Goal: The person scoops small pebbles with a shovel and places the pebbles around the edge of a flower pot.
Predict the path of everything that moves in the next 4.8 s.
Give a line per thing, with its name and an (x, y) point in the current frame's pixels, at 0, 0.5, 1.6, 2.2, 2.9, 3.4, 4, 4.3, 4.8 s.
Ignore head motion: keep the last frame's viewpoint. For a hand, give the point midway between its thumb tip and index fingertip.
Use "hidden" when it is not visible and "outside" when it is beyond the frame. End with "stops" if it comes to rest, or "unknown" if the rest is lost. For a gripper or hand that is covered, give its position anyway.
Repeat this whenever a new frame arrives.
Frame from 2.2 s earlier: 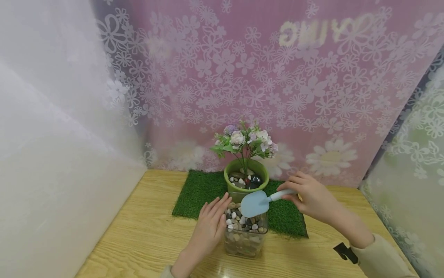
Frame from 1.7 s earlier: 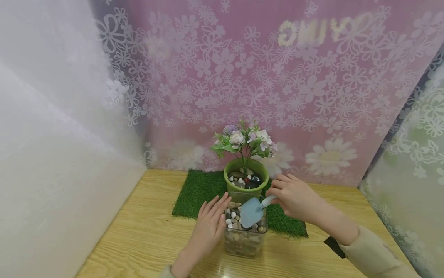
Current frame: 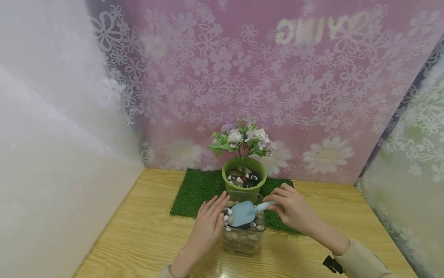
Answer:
light blue shovel: (253, 210) (249, 210) (261, 208) (261, 208) (264, 195) (266, 192) (260, 178) (254, 176) (247, 172)
scoop of white and tan pebbles: (228, 217) (228, 215) (237, 210) (237, 209) (241, 193) (243, 190) (240, 175) (236, 173) hidden
right hand: (269, 204) (265, 205) (281, 205) (282, 206) (287, 193) (289, 190) (280, 179) (272, 176) (264, 171)

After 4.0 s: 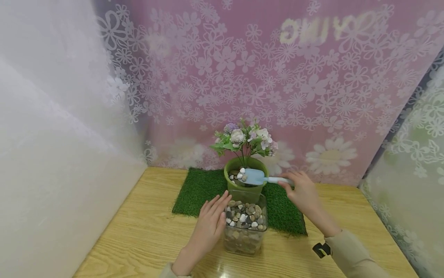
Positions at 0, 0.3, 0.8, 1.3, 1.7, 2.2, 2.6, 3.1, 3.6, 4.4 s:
light blue shovel: (262, 178) (256, 176) (250, 172) (252, 168) (259, 169) (265, 184) (262, 199) (260, 203) (257, 206) (253, 210)
right hand: (282, 179) (274, 176) (266, 171) (269, 168) (281, 169) (287, 183) (281, 194) (274, 192) (268, 194) (262, 197)

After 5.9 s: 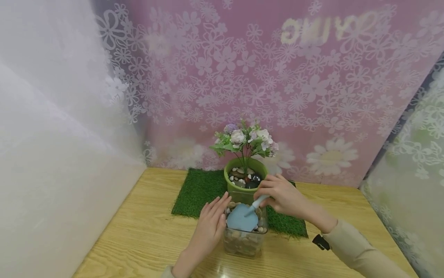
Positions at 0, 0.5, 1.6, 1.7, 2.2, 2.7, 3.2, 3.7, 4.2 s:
light blue shovel: (248, 213) (247, 213) (253, 212) (252, 213) (256, 211) (263, 210) (266, 208) (269, 202) (275, 181)
scoop of gray-brown pebbles: hidden hidden (231, 221) (231, 221) (235, 217) (242, 214) (245, 211) (248, 202) (255, 178)
right hand: (261, 203) (262, 203) (268, 208) (269, 207) (274, 206) (283, 207) (285, 207) (289, 201) (295, 182)

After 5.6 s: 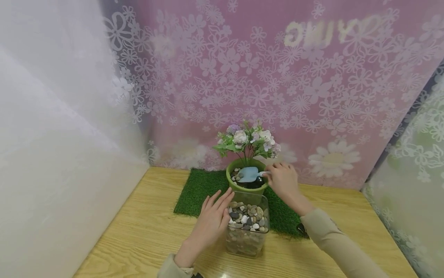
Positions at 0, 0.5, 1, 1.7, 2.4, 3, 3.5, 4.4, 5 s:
light blue shovel: (255, 175) (255, 172) (262, 169) (276, 180) (266, 202) (255, 206) (255, 208) (250, 213) (247, 213)
right hand: (269, 172) (270, 168) (278, 165) (295, 180) (282, 194) (270, 198) (269, 200) (266, 207) (262, 206)

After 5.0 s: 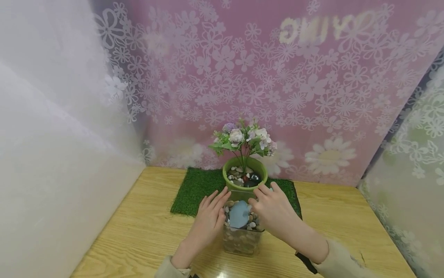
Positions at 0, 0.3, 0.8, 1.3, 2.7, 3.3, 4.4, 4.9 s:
light blue shovel: (243, 212) (247, 209) (249, 209) (252, 206) (250, 205) (264, 206) (269, 175) (267, 173)
scoop of dark gray and tan pebbles: hidden hidden hidden hidden (230, 203) (244, 201) (253, 170) hidden
right hand: (258, 205) (260, 202) (263, 201) (267, 199) (267, 202) (284, 204) (284, 176) (282, 172)

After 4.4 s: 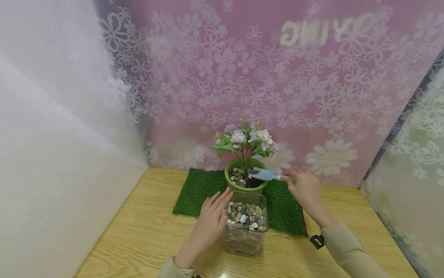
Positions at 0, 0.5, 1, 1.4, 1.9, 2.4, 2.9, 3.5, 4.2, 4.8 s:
light blue shovel: (271, 176) (269, 174) (269, 169) (269, 168) (269, 169) (275, 176) (272, 182) (263, 194) (255, 203) (254, 205)
right hand: (286, 176) (284, 172) (286, 171) (285, 170) (286, 171) (292, 176) (292, 180) (279, 187) (268, 193) (266, 196)

